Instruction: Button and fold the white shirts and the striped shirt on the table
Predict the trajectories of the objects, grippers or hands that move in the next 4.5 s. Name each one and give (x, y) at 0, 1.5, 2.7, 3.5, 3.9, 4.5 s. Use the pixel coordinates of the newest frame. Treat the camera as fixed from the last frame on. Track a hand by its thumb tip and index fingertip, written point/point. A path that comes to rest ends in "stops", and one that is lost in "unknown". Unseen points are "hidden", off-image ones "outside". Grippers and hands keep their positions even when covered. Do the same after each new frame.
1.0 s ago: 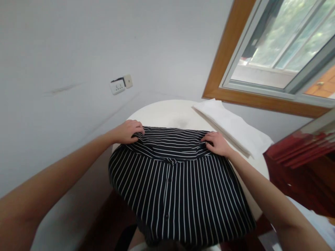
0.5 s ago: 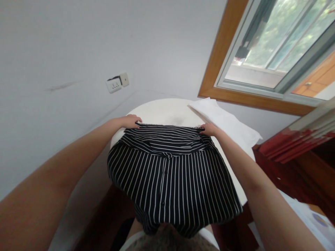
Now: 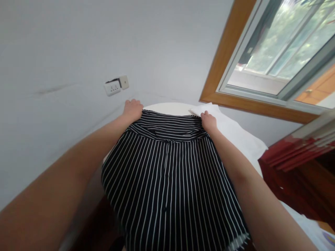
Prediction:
black shirt with white stripes: (173, 178) (176, 181) (175, 192) (174, 143) (168, 130) (166, 128)
left hand: (142, 111)/(142, 110) (155, 181)/(164, 164) (101, 230)/(120, 200) (126, 93)/(125, 93) (140, 108)/(136, 110) (139, 113)/(130, 108)
right hand: (204, 118)/(202, 117) (199, 180)/(192, 168) (239, 210)/(227, 202) (229, 114)/(225, 117) (203, 114)/(203, 115) (191, 127)/(190, 121)

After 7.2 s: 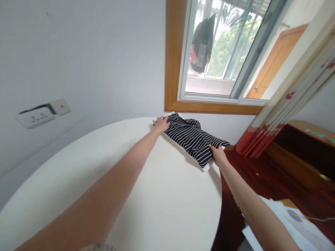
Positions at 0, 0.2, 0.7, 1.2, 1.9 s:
left hand: (169, 122)/(168, 116) (166, 125)/(166, 121) (130, 146)/(127, 135) (120, 178)/(119, 165) unknown
right hand: (209, 144)/(212, 141) (214, 146)/(218, 142) (181, 146)/(183, 135) (152, 172)/(160, 160) unknown

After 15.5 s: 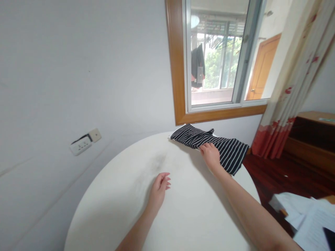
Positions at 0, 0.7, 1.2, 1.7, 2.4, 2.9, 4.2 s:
black shirt with white stripes: (209, 144) (210, 148) (186, 211) (188, 209) (185, 206) (190, 209) (178, 229)
left hand: (168, 176)/(169, 176) (168, 177)/(168, 175) (157, 175)/(159, 170) (164, 180)/(164, 173) (147, 172)/(149, 170) (162, 227)/(172, 205) (140, 155)/(137, 156)
right hand: (201, 149)/(201, 149) (201, 151)/(197, 147) (167, 195)/(163, 195) (185, 178)/(187, 171) (180, 249)/(172, 231) (211, 221)/(199, 209) (204, 139)/(201, 138)

